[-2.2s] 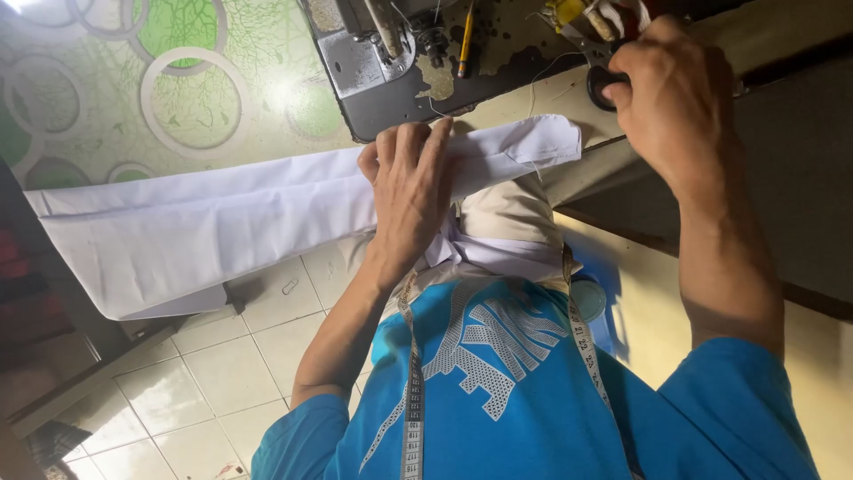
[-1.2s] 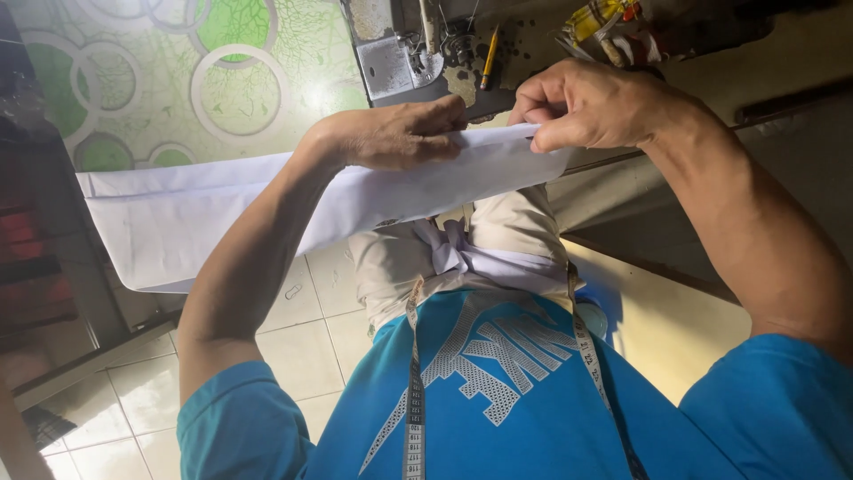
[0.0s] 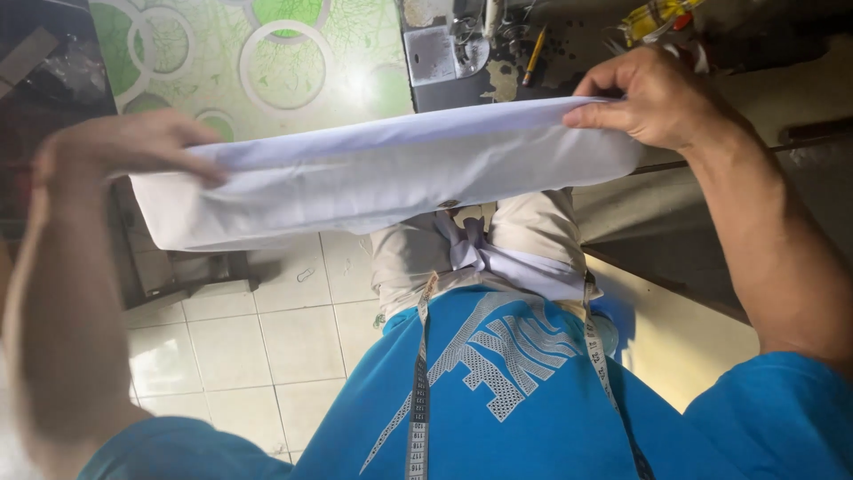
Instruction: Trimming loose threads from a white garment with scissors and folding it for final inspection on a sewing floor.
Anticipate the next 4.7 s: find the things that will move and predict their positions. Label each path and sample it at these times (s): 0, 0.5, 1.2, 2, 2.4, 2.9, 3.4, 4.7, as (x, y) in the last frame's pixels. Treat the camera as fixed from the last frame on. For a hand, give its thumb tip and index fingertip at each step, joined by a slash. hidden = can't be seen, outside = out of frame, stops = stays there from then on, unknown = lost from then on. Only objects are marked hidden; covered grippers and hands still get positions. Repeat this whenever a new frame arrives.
white garment piece: (380, 171) (305, 158) (325, 154) (346, 145) (344, 151) (339, 154) (334, 156) (332, 158)
black-handled scissors: (659, 84) (659, 84) (659, 84) (640, 70) (632, 67) (607, 167) (543, 186) (529, 174)
left hand: (223, 176)/(221, 184) (25, 98)/(39, 29) (401, 181)/(390, 122) (461, 138)/(458, 109) (491, 131)/(479, 124) (500, 142)/(524, 119) (509, 147)/(522, 120) (510, 151)/(521, 119)
right hand: (569, 118)/(577, 118) (522, 138)/(515, 104) (562, 158)/(544, 144) (628, 84)/(649, 64) (628, 76)/(643, 56) (611, 166)/(603, 161) (532, 185)/(544, 187) (523, 175)/(529, 181)

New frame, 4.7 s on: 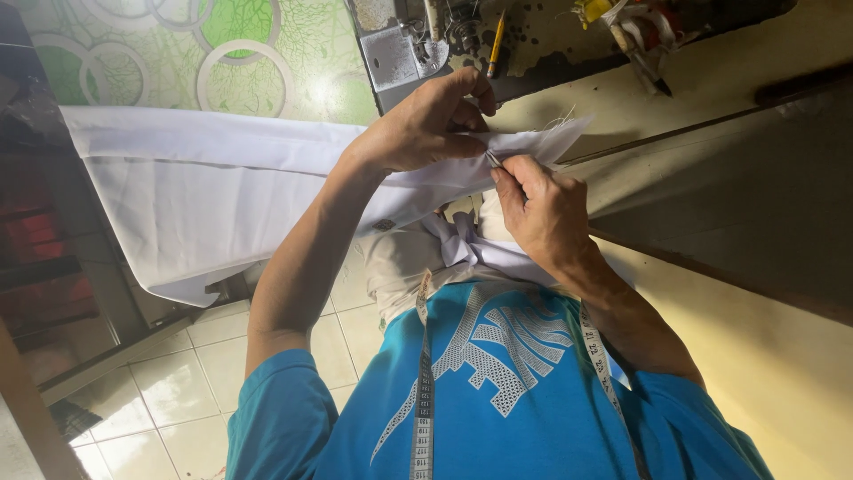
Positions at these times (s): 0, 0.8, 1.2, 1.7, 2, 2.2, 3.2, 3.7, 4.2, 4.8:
black-handled scissors: (504, 171) (546, 200) (542, 166) (523, 159) (524, 158) (524, 158) (515, 156) (513, 156) (513, 156) (554, 176)
left hand: (482, 150)/(488, 116) (492, 140)/(498, 103) (500, 139)/(494, 102) (500, 135)/(492, 99) (502, 137)/(492, 102) (503, 138)/(491, 101) (495, 127)/(486, 97) (495, 129)/(486, 101) (496, 131)/(484, 105) (484, 130)/(484, 103)
right hand: (499, 172)/(506, 177) (525, 165)/(532, 177) (534, 166)/(538, 182) (516, 164)/(529, 173) (517, 164)/(532, 179) (517, 161)/(531, 177) (507, 160)/(523, 175) (506, 158)/(525, 179) (504, 158)/(523, 180) (540, 158)/(529, 177)

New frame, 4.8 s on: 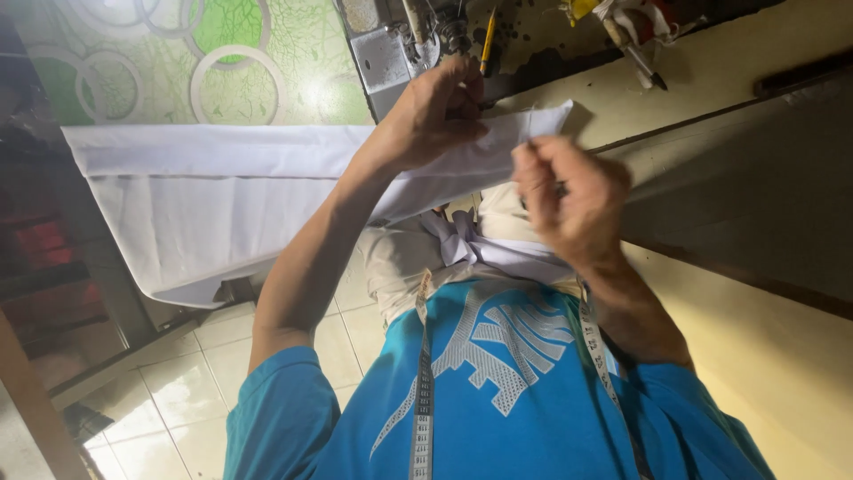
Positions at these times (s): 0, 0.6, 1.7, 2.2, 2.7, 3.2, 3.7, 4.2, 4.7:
white garment piece: (304, 187) (296, 192) (299, 200) (299, 205) (297, 199) (293, 201) (292, 207) (290, 208) (284, 212)
black-handled scissors: (540, 180) hidden (503, 177) (505, 202) (558, 138) (609, 77) stops
left hand: (476, 132)/(474, 106) (438, 143)/(486, 185) (494, 163)/(477, 175) (472, 176)/(459, 162) (466, 165)/(471, 160) (476, 159)/(469, 178) (448, 160)/(437, 184) (436, 161)/(428, 176) (435, 165)/(442, 148)
right hand: (528, 161)/(520, 180) (526, 170)/(493, 157) (494, 176)/(502, 176) (486, 170)/(488, 180) (559, 74)/(568, 50) (480, 160)/(487, 174) (461, 133)/(466, 146) (452, 131)/(463, 145) (461, 98)/(460, 119)

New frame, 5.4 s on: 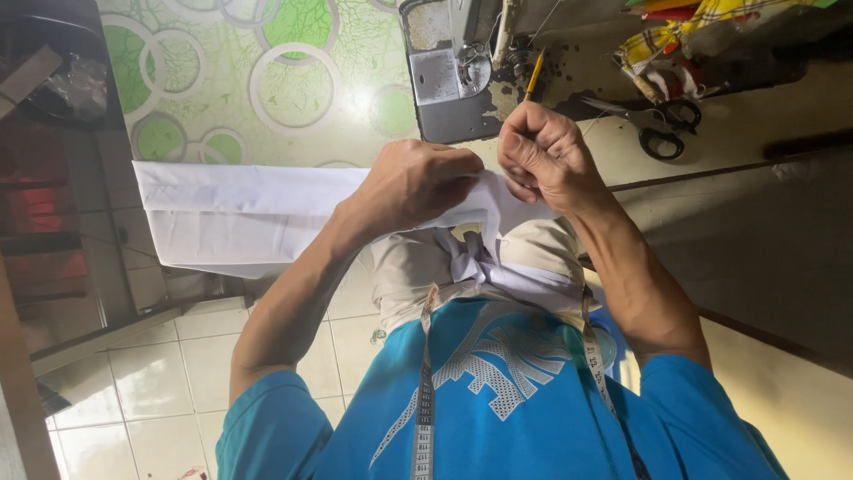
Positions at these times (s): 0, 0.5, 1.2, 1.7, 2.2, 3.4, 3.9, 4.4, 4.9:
white garment piece: (327, 203) (350, 213) (378, 199) (386, 198) (381, 200) (387, 204) (389, 203) (383, 207) (379, 212)
left hand: (463, 172)/(477, 176) (438, 161)/(443, 155) (481, 153)/(465, 156) (491, 119)/(473, 146) (488, 120)/(476, 145) (489, 119)/(475, 147) (486, 122)/(473, 148) (475, 123)/(468, 145) (484, 164)/(468, 171)
right hand: (506, 133)/(505, 156) (536, 123)/(537, 128) (523, 143)/(522, 153) (501, 141)/(507, 140) (523, 139)/(525, 143) (507, 151)/(514, 155) (510, 136)/(506, 143) (492, 155)/(492, 159) (495, 152)/(496, 157)

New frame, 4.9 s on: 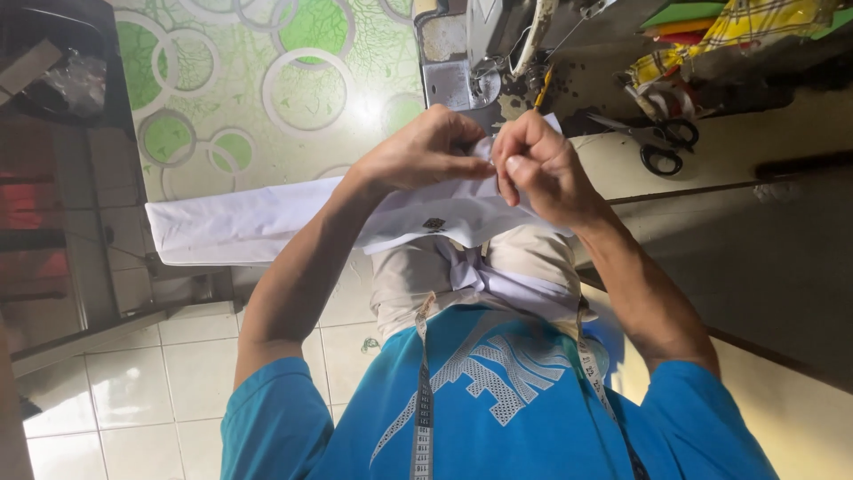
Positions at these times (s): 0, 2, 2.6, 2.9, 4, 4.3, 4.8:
white garment piece: (389, 213) (328, 170) (365, 187) (363, 189) (362, 183) (364, 183) (359, 210)
left hand: (494, 170)/(478, 177) (162, 94)/(147, 47) (523, 172)/(519, 177) (529, 177)/(523, 180) (517, 186)/(506, 191) (505, 190)/(493, 164) (506, 191)/(504, 190)
right hand: (507, 159)/(507, 164) (546, 130)/(556, 133) (556, 189)/(558, 174) (542, 160)/(539, 159) (544, 135)/(543, 145) (531, 144)/(525, 148) (529, 182)/(523, 185)

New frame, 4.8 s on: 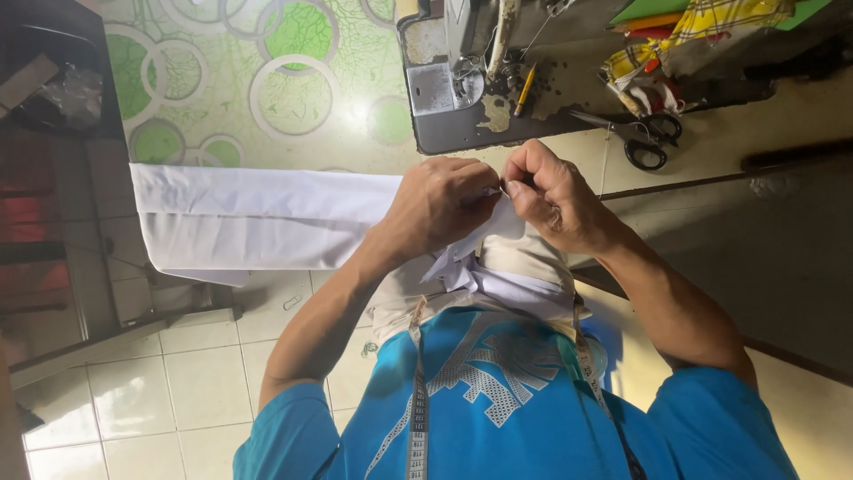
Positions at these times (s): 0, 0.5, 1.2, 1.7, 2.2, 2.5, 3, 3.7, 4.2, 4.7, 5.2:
white garment piece: (346, 217) (341, 219) (395, 217) (402, 213) (416, 214) (427, 210) (426, 215) (441, 225) (441, 232) (435, 211) (331, 213)
left hand: (491, 194)/(488, 194) (475, 187)/(478, 183) (473, 164)/(476, 156) (483, 148)/(479, 166) (487, 144)/(480, 165) (486, 145)/(480, 167) (488, 151)/(484, 171) (495, 159)/(485, 185) (489, 191)/(481, 205) (365, 255)/(371, 263) (120, 154)/(117, 163)
right hand: (513, 185)/(508, 188) (496, 188)/(503, 190) (529, 172)/(523, 164) (531, 147)/(533, 126) (495, 156)/(512, 162) (513, 155)/(523, 157) (502, 156)/(509, 166) (502, 193)/(502, 194) (485, 207)/(474, 186) (545, 176)/(546, 183) (561, 150)/(580, 170)

